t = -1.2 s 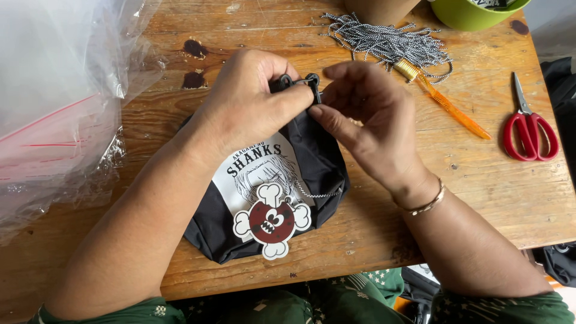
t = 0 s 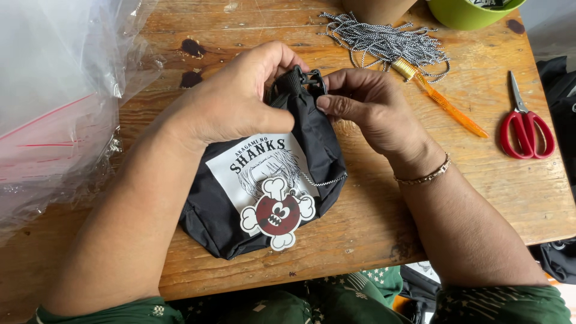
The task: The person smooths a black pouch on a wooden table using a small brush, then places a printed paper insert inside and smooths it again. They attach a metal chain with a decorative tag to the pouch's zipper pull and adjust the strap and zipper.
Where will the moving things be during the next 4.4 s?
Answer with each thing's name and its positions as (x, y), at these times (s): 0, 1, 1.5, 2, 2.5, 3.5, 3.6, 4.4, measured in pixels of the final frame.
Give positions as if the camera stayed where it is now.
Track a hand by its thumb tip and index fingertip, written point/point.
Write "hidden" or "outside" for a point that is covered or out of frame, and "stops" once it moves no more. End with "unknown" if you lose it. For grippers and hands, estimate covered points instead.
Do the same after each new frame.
black printed pouch with strap and skull tag: (265, 169) (268, 173) (259, 170) (245, 156) (244, 155) (274, 172) (273, 171) (249, 168)
left hand: (291, 120)/(307, 78) (307, 101)/(290, 67) (303, 101)/(296, 81) (291, 75)/(277, 61) (288, 80)/(277, 61) (317, 99)/(311, 83) (317, 98)/(312, 79) (317, 110)/(295, 107)
right hand: (319, 103)/(319, 97) (327, 99)/(315, 92) (323, 109)/(311, 85) (314, 163)/(322, 154) (298, 161)/(292, 151) (340, 90)/(335, 99) (341, 90)/(336, 97) (329, 101)/(319, 100)

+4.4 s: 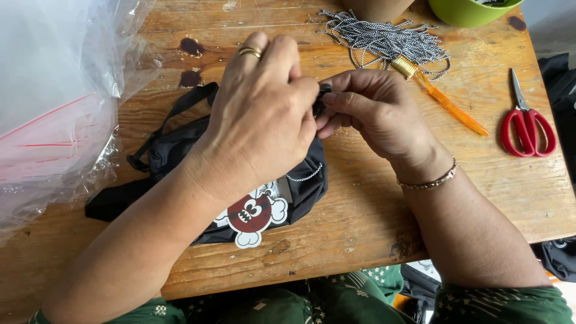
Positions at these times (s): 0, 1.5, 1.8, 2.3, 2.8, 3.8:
black printed pouch with strap and skull tag: (248, 167) (242, 166) (262, 152) (258, 155) (255, 136) (289, 172)
left hand: (315, 109)/(293, 105) (300, 106)/(300, 103) (312, 97)/(279, 74) (294, 69)/(286, 67) (265, 45)/(257, 47) (275, 90)/(262, 84)
right hand: (327, 99)/(317, 99) (315, 95)/(311, 93) (335, 77)/(328, 68) (343, 68)/(342, 55) (340, 83)/(341, 80) (360, 96)/(362, 103)

